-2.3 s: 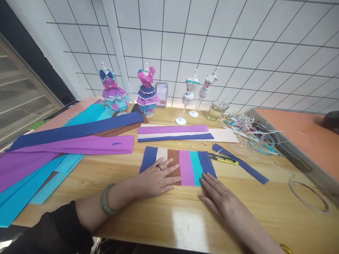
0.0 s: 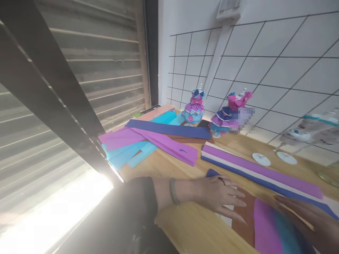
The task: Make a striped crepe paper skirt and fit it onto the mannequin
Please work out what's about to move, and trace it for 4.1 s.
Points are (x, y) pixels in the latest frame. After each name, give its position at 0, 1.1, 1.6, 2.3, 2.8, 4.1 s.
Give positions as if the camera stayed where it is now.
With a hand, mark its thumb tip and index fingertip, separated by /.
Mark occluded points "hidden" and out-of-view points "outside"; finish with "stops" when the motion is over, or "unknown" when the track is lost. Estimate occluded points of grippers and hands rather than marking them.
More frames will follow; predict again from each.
narrow dark blue crepe paper strip: (257, 180) (246, 168) (252, 163) (248, 162) (235, 169) (235, 169)
left hand: (239, 222)/(243, 206) (239, 220)/(237, 205) (226, 174)/(233, 173) (224, 178)/(231, 181) (226, 182)/(232, 183) (225, 191)/(226, 196)

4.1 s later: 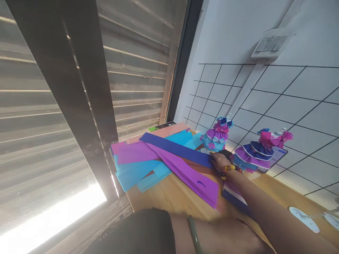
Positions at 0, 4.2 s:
wide dark blue crepe paper sheet: (177, 150) outside
right hand: (208, 159)/(207, 154) outside

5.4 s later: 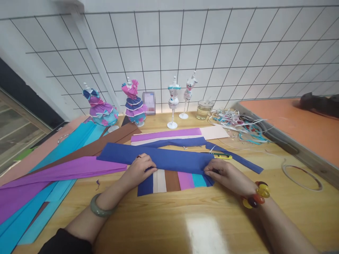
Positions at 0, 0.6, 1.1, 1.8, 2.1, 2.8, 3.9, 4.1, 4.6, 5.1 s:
wide dark blue crepe paper sheet: (157, 157) (158, 159) (158, 159) (158, 157) (158, 159) (159, 160) (160, 159) (159, 159) (158, 158) (168, 169)
left hand: (157, 169)/(156, 170) (155, 170)/(154, 172) (154, 164)/(153, 168) (153, 164)/(153, 167) (155, 169)/(156, 169) (154, 170)/(155, 172) (151, 167)/(152, 163) (151, 169)/(152, 164) (168, 209)/(171, 194) (163, 191)/(169, 175)
right hand: (206, 172)/(205, 175) (214, 181)/(211, 182) (206, 183)/(207, 183) (216, 176)/(218, 178) (217, 179)/(213, 165) (212, 181)/(209, 182) (212, 172)/(212, 174) (200, 159)/(198, 156) (183, 152)/(182, 153) (198, 161)/(193, 157)

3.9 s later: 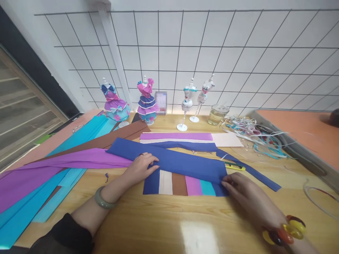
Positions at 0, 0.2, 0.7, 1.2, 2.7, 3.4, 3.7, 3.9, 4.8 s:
wide dark blue crepe paper sheet: (167, 159) (167, 159) (166, 159) (177, 172) (181, 183) (185, 186) (186, 185) (178, 184) (177, 172)
multicolored striped crepe paper panel: (185, 184) (185, 184) (183, 185) hidden (198, 150) stops
left hand: (158, 166)/(159, 162) (158, 169)/(159, 164) (174, 212)/(178, 197) (170, 193)/(177, 178) (165, 197)/(163, 198) (163, 199)/(164, 200) (164, 199)/(163, 200) (163, 199)/(164, 198) (162, 194)/(165, 197)
right hand: (222, 181)/(222, 183) (210, 165)/(207, 162) (192, 156)/(191, 157) (212, 168)/(206, 163) (224, 218)/(218, 207) (224, 227)/(214, 209) (225, 220)/(215, 196) (218, 191)/(211, 180) (239, 220)/(231, 211)

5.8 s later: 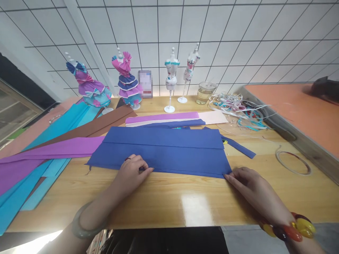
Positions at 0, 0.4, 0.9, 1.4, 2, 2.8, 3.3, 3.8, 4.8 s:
left hand: (152, 167)/(147, 174) (152, 167)/(146, 173) (152, 167)/(144, 173) (152, 168)/(143, 171) (149, 167)/(157, 163) (151, 171)/(165, 172) stops
right hand: (227, 176)/(229, 184) (227, 175)/(233, 185) (226, 174)/(236, 185) (228, 174)/(240, 184) (236, 176)/(238, 180) (228, 172)/(221, 163) (231, 174)/(226, 165) (232, 175)/(226, 166) (235, 175)/(231, 176)

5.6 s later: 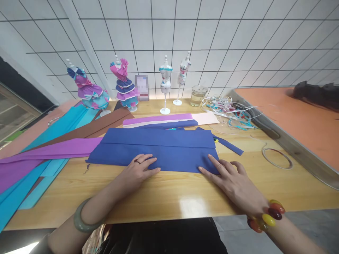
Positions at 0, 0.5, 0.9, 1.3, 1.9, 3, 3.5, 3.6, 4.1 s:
right hand: (221, 177)/(201, 168) (230, 179)/(207, 170) (247, 185)/(224, 172) (225, 180)/(213, 165) (178, 183)/(178, 168) (210, 187)/(216, 171) (173, 194)/(173, 174) (179, 194)/(181, 174) (215, 191)/(217, 173)

